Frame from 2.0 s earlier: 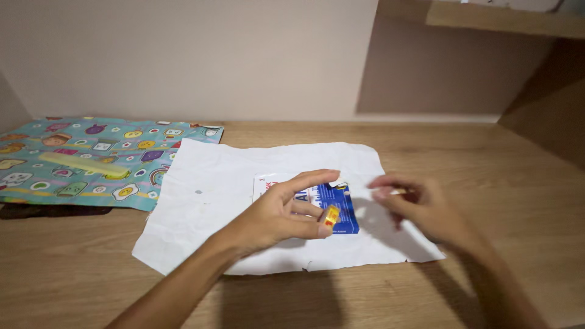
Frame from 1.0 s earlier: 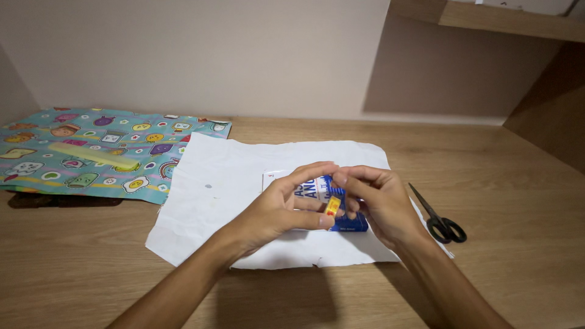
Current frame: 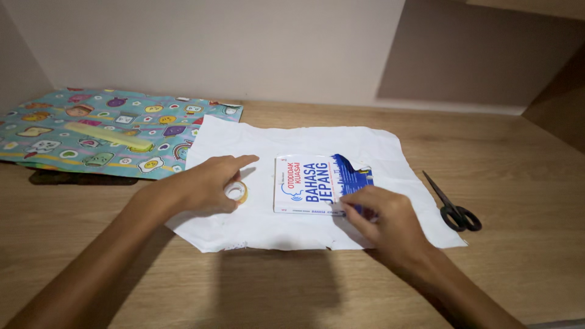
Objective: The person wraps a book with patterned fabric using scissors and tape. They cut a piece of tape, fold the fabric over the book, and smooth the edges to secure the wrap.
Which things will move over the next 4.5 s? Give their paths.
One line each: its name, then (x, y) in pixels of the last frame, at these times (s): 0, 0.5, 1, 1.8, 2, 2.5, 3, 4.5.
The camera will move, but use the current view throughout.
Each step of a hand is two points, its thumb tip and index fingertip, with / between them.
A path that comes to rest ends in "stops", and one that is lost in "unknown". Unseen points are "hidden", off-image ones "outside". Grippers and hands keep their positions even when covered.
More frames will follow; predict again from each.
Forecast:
piece of clear tape: (337, 207) (326, 209) (329, 208) (323, 213) (320, 214) (314, 215) (312, 217) hidden
left hand: (234, 208)/(253, 159) (321, 194)/(308, 220) (331, 203)/(325, 221) (321, 213)/(320, 220) (324, 217)/(318, 223) (298, 226)/(294, 220) (300, 222)/(302, 207) (296, 217)/(300, 194)
right hand: (347, 213)/(343, 204) (344, 227)/(334, 211) (342, 226)/(336, 208) (329, 215)/(322, 215) (324, 219)/(319, 222) (330, 222)/(326, 225) (320, 220)/(327, 224) (333, 219)/(352, 223)

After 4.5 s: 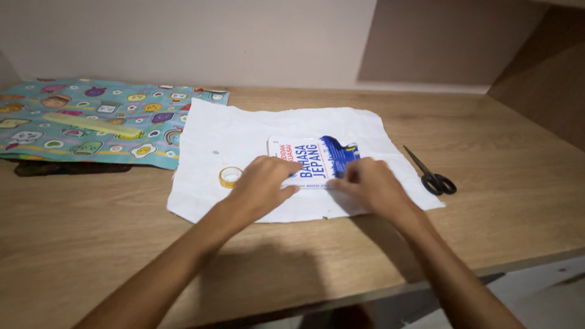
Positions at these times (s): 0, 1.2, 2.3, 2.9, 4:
white and blue book: (314, 163) (322, 163) (323, 162) (325, 158) (335, 166)
left hand: (297, 190)/(299, 168) (289, 197)/(280, 164) (292, 198)/(281, 164) (295, 177)/(277, 166) (326, 187)/(323, 150)
right hand: (331, 188)/(347, 192) (357, 192)/(354, 163) (323, 193)/(320, 169) (343, 171)/(341, 149) (320, 121)/(323, 104)

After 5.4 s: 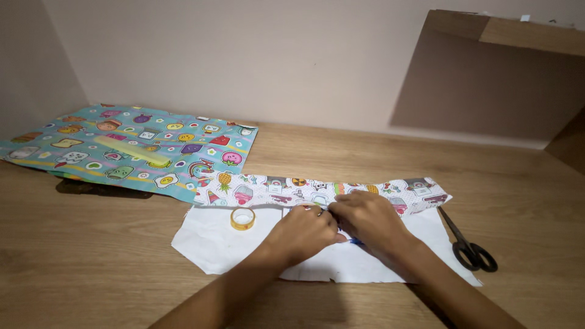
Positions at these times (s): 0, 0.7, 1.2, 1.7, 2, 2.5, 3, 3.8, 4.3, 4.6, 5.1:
left hand: (340, 241)/(323, 229) (340, 239)/(332, 194) (342, 239)/(330, 197) (342, 238)/(327, 205) (344, 238)/(328, 204) (345, 239)/(325, 210) (345, 238)/(324, 212) (330, 231)/(327, 204) (332, 231)/(324, 199) (332, 231)/(325, 198) (327, 230)/(325, 191)
right hand: (338, 222)/(334, 209) (372, 205)/(364, 184) (401, 213)/(391, 205) (415, 217)/(406, 203) (444, 207)/(430, 197) (429, 233)/(422, 216) (343, 229)/(339, 199) (314, 210)/(316, 191) (349, 206)/(367, 202) (392, 203)/(416, 192) (308, 206)/(320, 182)

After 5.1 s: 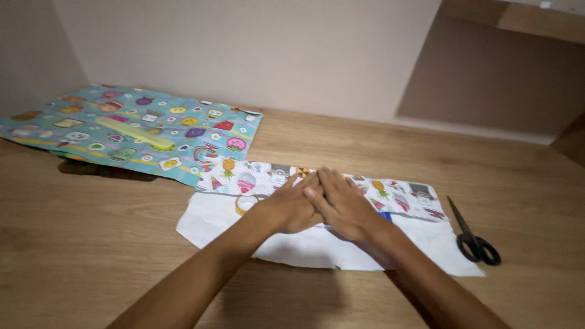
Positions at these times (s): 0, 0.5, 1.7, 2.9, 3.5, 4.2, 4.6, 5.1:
small yellow tape roll: (246, 205) hidden (252, 207) (282, 159) stops
left hand: (330, 216)/(329, 178) (310, 203)/(285, 166) (250, 225)/(262, 199) (317, 196)/(312, 176) (321, 205)/(306, 175) (282, 216)/(260, 181) (249, 203)/(217, 195) (321, 200)/(310, 172)
right hand: (311, 192)/(325, 168) (309, 196)/(327, 171) (306, 200)/(327, 173) (306, 211)/(323, 174) (355, 198)/(377, 184) (318, 204)/(337, 176) (319, 205)/(341, 177) (332, 209)/(354, 179)

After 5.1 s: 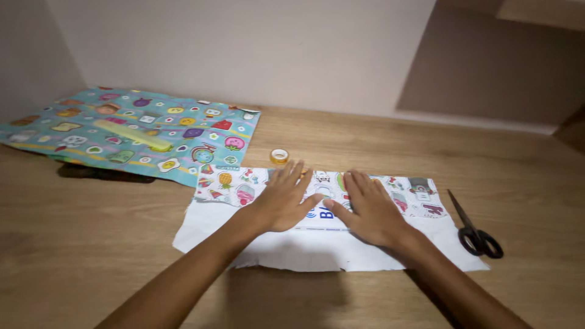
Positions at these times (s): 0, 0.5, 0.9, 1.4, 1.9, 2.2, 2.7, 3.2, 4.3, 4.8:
left hand: (319, 197)/(308, 168) (295, 201)/(277, 170) (266, 204)/(239, 171) (323, 232)/(319, 183) (325, 233)/(320, 192) (326, 231)/(322, 194) (325, 228)/(318, 199) (320, 225)/(312, 205) (310, 194)/(284, 161) (285, 163)/(273, 151)
right hand: (330, 205)/(352, 174) (382, 192)/(397, 175) (394, 195)/(417, 178) (393, 198)/(395, 176) (348, 217)/(341, 199) (347, 215)/(340, 199) (345, 216)/(339, 204) (318, 184)/(326, 165) (329, 199)/(351, 175) (316, 208)/(314, 190)

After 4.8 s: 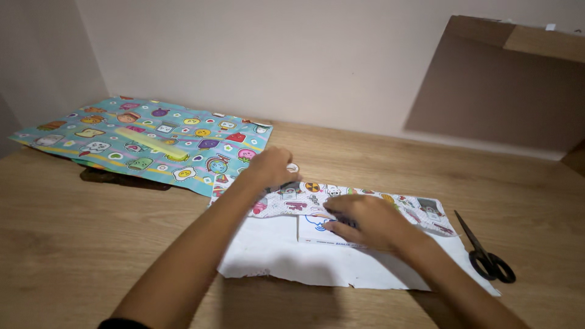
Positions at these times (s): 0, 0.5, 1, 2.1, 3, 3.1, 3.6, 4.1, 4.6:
small yellow tape roll: (292, 169) (301, 167) (313, 159) (365, 187) (362, 183) (363, 183) stops
left hand: (298, 177)/(287, 165) (302, 173)/(296, 159) (316, 169)/(312, 142) (349, 185)/(353, 182) (356, 173)/(364, 179) (357, 175)/(364, 179) (357, 175)/(365, 184) (359, 175)/(366, 180) (362, 175)/(370, 176)
right hand: (329, 223)/(327, 206) (336, 225)/(331, 216) (343, 206)/(339, 195) (379, 188)/(363, 178) (371, 190)/(358, 177) (370, 191)/(358, 178) (376, 190)/(364, 179) (372, 190)/(365, 175) (378, 188)/(371, 176)

